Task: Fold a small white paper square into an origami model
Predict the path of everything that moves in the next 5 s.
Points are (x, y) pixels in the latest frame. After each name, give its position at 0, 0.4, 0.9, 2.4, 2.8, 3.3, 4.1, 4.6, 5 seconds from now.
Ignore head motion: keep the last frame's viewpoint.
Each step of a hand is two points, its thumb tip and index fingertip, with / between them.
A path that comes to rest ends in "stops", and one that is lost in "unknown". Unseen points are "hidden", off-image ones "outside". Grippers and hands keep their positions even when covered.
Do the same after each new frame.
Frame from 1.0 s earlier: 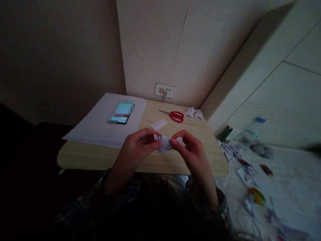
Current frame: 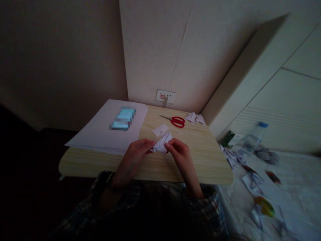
folded white origami model: (162, 144) (162, 145) (162, 144) (160, 141) (160, 141) (161, 142) (159, 142) (155, 145) (155, 146)
left hand: (156, 143)/(156, 147) (159, 147)/(157, 149) (160, 149)/(153, 151) (157, 147)/(154, 145) (156, 147)/(153, 144) (156, 147)/(153, 146) (156, 148)/(154, 143) (152, 149)/(151, 143) (150, 151)/(155, 149)
right hand: (164, 144)/(167, 151) (165, 144)/(167, 152) (163, 145)/(166, 153) (162, 146)/(165, 148) (163, 147)/(165, 149) (161, 147)/(165, 150) (162, 145)/(165, 143) (159, 149)/(160, 143) (157, 153)/(154, 151)

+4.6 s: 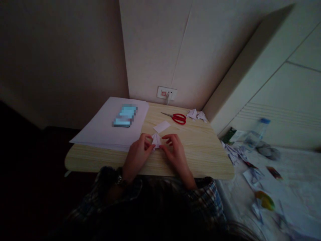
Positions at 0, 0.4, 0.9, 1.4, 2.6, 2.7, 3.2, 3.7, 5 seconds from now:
left hand: (154, 145)/(152, 139) (152, 147)/(157, 146) (154, 148)/(158, 148) (154, 148)/(158, 148) (155, 149)/(157, 148) (155, 149)/(157, 148) (155, 149)/(157, 148) (155, 148)/(156, 150) (154, 151)/(156, 154)
right hand: (161, 145)/(162, 140) (159, 149)/(155, 147) (158, 148)/(156, 147) (158, 148)/(158, 150) (159, 148)/(158, 149) (159, 148)/(158, 149) (159, 149)/(158, 150) (159, 148)/(158, 151) (158, 152)/(159, 152)

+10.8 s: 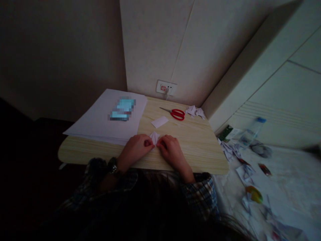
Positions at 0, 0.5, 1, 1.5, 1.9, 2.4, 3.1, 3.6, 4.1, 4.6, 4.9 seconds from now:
folded white origami model: (154, 139) (156, 139) (157, 136) (157, 131) (157, 131) (158, 131) (157, 131) (158, 132) (158, 134) stops
left hand: (153, 146)/(152, 148) (153, 144)/(151, 143) (155, 140)/(152, 138) (155, 138)/(154, 137) (155, 137)/(155, 136) (158, 140)/(156, 140) (156, 139)/(156, 137) (158, 141)/(157, 140) (160, 143)/(159, 142) (158, 142)/(155, 141) (157, 142)/(153, 142)
right hand: (158, 144)/(158, 146) (159, 144)/(159, 145) (162, 139)/(159, 142) (163, 137)/(164, 134) (161, 140)/(160, 139) (162, 139)/(161, 141) (160, 140)/(158, 142) (162, 140)/(160, 142) (163, 140)/(161, 143) (161, 141)/(159, 143) (160, 141)/(158, 144)

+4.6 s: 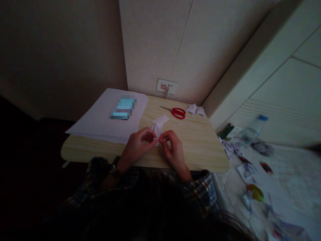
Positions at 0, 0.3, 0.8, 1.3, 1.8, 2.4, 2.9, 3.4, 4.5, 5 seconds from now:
left hand: (159, 141)/(156, 139) (158, 140)/(154, 140) (157, 140)/(146, 139) (158, 139)/(146, 131) (157, 139)/(146, 131) (158, 140)/(149, 132) stops
right hand: (161, 139)/(160, 142) (160, 139)/(159, 142) (158, 139)/(161, 135) (160, 138)/(160, 142) (162, 137)/(161, 140) (162, 137)/(162, 144) (159, 141)/(159, 141) (159, 140)/(161, 146) (158, 142)/(157, 149) (160, 140)/(161, 148)

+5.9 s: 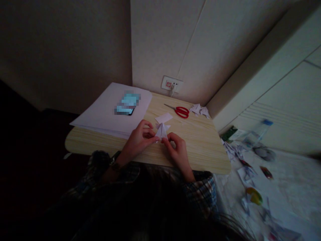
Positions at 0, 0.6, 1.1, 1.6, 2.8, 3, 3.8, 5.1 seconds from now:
folded white origami model: (162, 131) (162, 131) (161, 131) (160, 133) (158, 131) (158, 131) (161, 131) (170, 130)
left hand: (161, 138)/(151, 129) (159, 139)/(152, 129) (159, 139)/(151, 131) (160, 140)/(154, 130) (159, 139)/(150, 133) (158, 138)/(149, 132) (159, 138)/(149, 131) (154, 133)/(152, 131)
right hand: (163, 138)/(163, 145) (164, 138)/(164, 144) (163, 138)/(164, 143) (162, 139)/(165, 145) (162, 138)/(164, 143) (163, 137)/(164, 141) (165, 137)/(167, 143) (168, 146)/(168, 137)

